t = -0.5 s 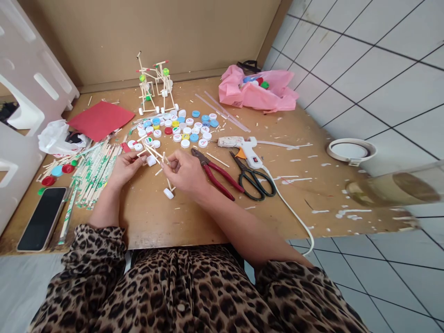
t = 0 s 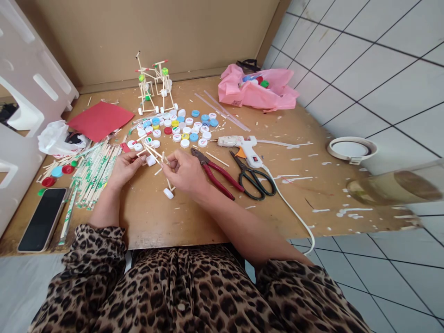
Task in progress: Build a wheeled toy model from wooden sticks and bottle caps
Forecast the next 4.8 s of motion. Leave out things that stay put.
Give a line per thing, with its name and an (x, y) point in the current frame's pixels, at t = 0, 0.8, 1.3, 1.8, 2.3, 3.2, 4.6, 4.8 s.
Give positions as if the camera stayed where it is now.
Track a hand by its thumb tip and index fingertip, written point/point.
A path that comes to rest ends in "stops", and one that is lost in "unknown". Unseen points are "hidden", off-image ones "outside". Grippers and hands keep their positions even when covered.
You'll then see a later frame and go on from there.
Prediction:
left hand: (149, 156)/(148, 154) (149, 156)/(148, 153) (150, 158)/(148, 154) (150, 158)/(148, 152) (150, 158)/(148, 153) (152, 159)/(149, 153) (145, 168)/(138, 158) (145, 169)/(138, 160)
right hand: (161, 162)/(167, 165) (161, 161)/(167, 164) (192, 129)/(188, 148) (170, 153)/(177, 161) (158, 161)/(165, 160) (158, 159)/(164, 162) (182, 183)/(176, 177) (180, 185)/(174, 180)

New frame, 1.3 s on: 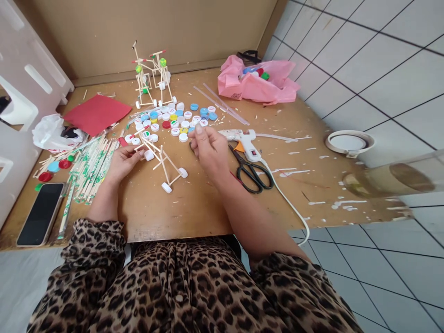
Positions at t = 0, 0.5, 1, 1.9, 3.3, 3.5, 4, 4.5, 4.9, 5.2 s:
triangular stick frame with two cap wheels: (170, 170) (170, 170) (167, 171) (167, 170) (165, 173) (165, 173) (165, 172) (164, 172) (164, 173) (161, 174)
left hand: (148, 152)/(146, 149) (148, 152)/(146, 147) (149, 152)/(147, 147) (150, 153)/(147, 147) (143, 163)/(136, 152) (143, 163)/(137, 154) (148, 166)/(142, 154) (153, 165)/(146, 154) (156, 164)/(149, 152) (157, 165)/(151, 153)
right hand: (190, 121)/(187, 141) (168, 147)/(175, 155) (156, 155)/(163, 154) (157, 153)/(162, 156) (180, 177)/(175, 171) (179, 179)/(173, 174) (178, 179)/(172, 169) (177, 179)/(169, 167) (176, 183)/(167, 170) (174, 188)/(165, 173)

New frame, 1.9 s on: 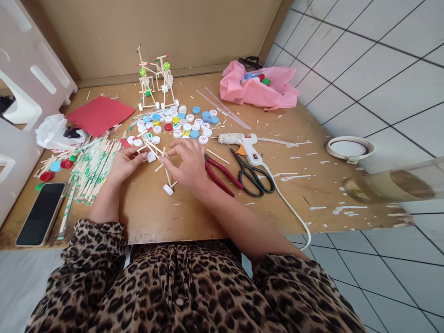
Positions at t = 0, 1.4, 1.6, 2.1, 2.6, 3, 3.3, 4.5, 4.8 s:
left hand: (152, 155)/(150, 149) (145, 164)/(138, 153) (145, 165)/(139, 155) (149, 167)/(143, 155) (155, 167)/(148, 156) (158, 166)/(151, 153) (159, 166)/(153, 154) (151, 160)/(147, 159) (151, 159)/(147, 159)
right hand: (159, 155)/(164, 158) (182, 179)/(176, 173) (180, 181)/(174, 176) (180, 181)/(173, 171) (179, 181)/(170, 169) (177, 185)/(168, 172) (175, 190)/(167, 175) (174, 167)/(172, 170) (165, 167)/(164, 167)

